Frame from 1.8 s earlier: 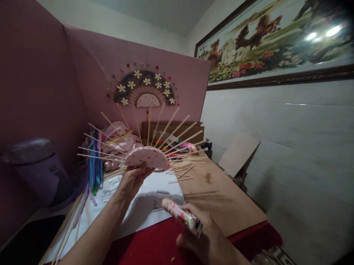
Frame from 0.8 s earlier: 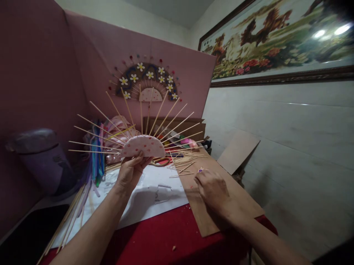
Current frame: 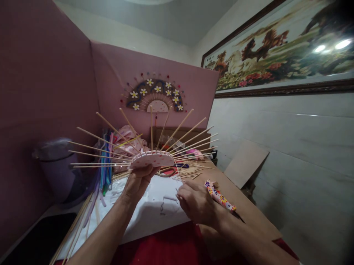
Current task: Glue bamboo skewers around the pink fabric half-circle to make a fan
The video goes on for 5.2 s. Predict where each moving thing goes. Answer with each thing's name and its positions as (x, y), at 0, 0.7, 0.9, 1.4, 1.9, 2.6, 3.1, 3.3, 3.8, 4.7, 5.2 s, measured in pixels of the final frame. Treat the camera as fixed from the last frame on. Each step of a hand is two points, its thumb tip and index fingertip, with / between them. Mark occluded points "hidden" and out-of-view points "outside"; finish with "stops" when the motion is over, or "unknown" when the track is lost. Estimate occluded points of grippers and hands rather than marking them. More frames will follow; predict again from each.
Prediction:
pink half-circle fan with bamboo spokes: (152, 159) (157, 166) (158, 166) (159, 167) (160, 167) (160, 167) (160, 168) (160, 169) (160, 169) (160, 169) (159, 164)
left hand: (154, 166)/(150, 158) (157, 171)/(154, 165) (157, 171)/(154, 166) (158, 173)/(155, 168) (160, 173)/(159, 167) (161, 173)/(161, 168) (164, 172)/(164, 167) (165, 173)/(164, 169) (164, 172)/(162, 168) (165, 172)/(163, 167) (163, 169)/(158, 163)
right hand: (179, 195)/(178, 198) (197, 208)/(187, 194) (194, 201)/(189, 197) (191, 197)/(186, 193) (192, 196)/(188, 191) (193, 194)/(189, 190) (190, 199)/(186, 194) (189, 196)/(185, 193) (191, 199)/(186, 195) (190, 196)/(184, 192) (194, 200)/(188, 195)

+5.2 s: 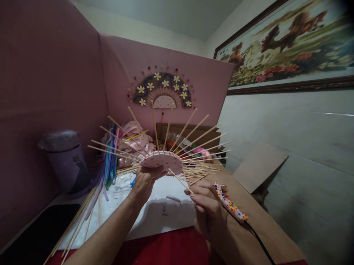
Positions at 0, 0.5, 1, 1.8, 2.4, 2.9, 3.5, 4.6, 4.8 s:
pink half-circle fan with bamboo spokes: (162, 162) (156, 164) (167, 172) (164, 196) (167, 206) stops
short bamboo skewer: (181, 183) (170, 193) (172, 194) (191, 196) (179, 191) (185, 183) (191, 175) (194, 176) (191, 176)
left hand: (165, 167)/(161, 161) (158, 165)/(154, 165) (167, 174)/(165, 175) (162, 198)/(160, 195) (172, 217)/(175, 221) outside (199, 227)/(193, 236) (175, 189)/(177, 194) (175, 191)/(177, 195)
right hand: (198, 206)/(191, 199) (188, 213)/(177, 210) (185, 214)/(176, 210) (200, 214)/(192, 208) (182, 195)/(175, 193) (162, 208)/(156, 209) (192, 172)/(187, 173) (195, 170)/(193, 174) (184, 177)/(182, 181)

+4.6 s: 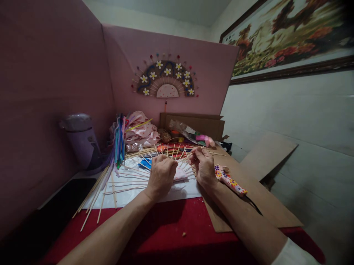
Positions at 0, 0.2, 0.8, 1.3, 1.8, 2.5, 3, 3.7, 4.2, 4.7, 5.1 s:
short bamboo skewer: (195, 152) (191, 151) (191, 152) (191, 153) (205, 148) (194, 151) (187, 157) (191, 153) stops
left hand: (177, 164)/(179, 169) (178, 165)/(179, 169) (179, 165)/(185, 170) (181, 170)/(184, 176) (180, 169)/(177, 174) (184, 163)/(183, 166) (184, 166)/(179, 175) (183, 166)/(182, 171) (180, 166)/(182, 167) (176, 168)/(179, 168) (177, 169)/(179, 169)
right hand: (196, 146)/(193, 151) (185, 152)/(184, 157) (187, 152)/(185, 160) (188, 151)/(186, 159) (204, 145)/(202, 153) (191, 149)/(191, 159) (185, 155)/(183, 167) (187, 154)/(188, 165) (189, 154)/(189, 164) (190, 155)/(189, 168) (188, 157)/(187, 169)

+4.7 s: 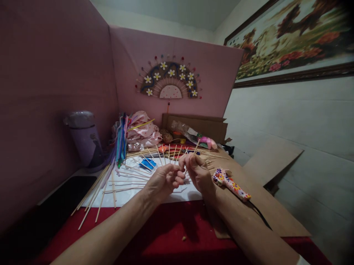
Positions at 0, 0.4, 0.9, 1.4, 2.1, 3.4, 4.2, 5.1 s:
short bamboo skewer: (193, 156) (192, 156) (193, 156) (194, 156) (197, 150) (196, 152) (195, 152) (192, 153)
left hand: (178, 169)/(180, 169) (178, 171)/(181, 171) (176, 168)/(180, 167) (180, 166)/(181, 165) (185, 166)/(185, 168) (181, 166)/(185, 166) (180, 165)/(185, 165) (184, 167)/(185, 169)

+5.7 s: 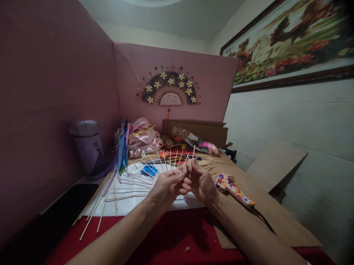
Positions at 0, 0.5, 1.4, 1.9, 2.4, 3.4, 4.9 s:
short bamboo skewer: (192, 159) (195, 158) (181, 179) (178, 176) (186, 173) (184, 184) (182, 179)
left hand: (187, 174)/(186, 176) (186, 177)/(186, 173) (165, 159)/(177, 160) (167, 160)/(179, 159) (166, 158)/(177, 157) (179, 166)/(178, 173) (176, 174)/(175, 170)
right hand: (194, 158)/(192, 171) (193, 159)/(193, 169) (174, 177)/(173, 180) (176, 178)/(171, 181) (180, 169)/(180, 174) (180, 172)/(174, 167) (173, 189)/(176, 187)

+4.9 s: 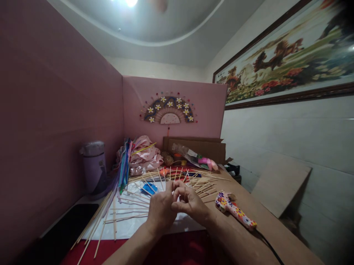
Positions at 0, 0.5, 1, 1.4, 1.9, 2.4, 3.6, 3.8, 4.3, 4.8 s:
short bamboo skewer: (180, 197) (182, 193) (185, 192) (185, 191) (195, 185) (193, 177) (196, 185) (198, 184) stops
left hand: (176, 192)/(175, 187) (172, 196)/(175, 188) (172, 196)/(174, 190) (176, 182)/(174, 194) (180, 183)/(178, 192) (178, 185)/(174, 189) (174, 196)/(176, 184) (177, 192)/(176, 189) (184, 192)/(182, 195) (181, 189)/(179, 193)
right hand: (172, 207)/(175, 205) (170, 199)/(172, 201) (172, 200)/(176, 203) (176, 187)/(178, 192) (181, 186)/(175, 189) (189, 180)/(184, 182) (193, 183)/(183, 184) stops

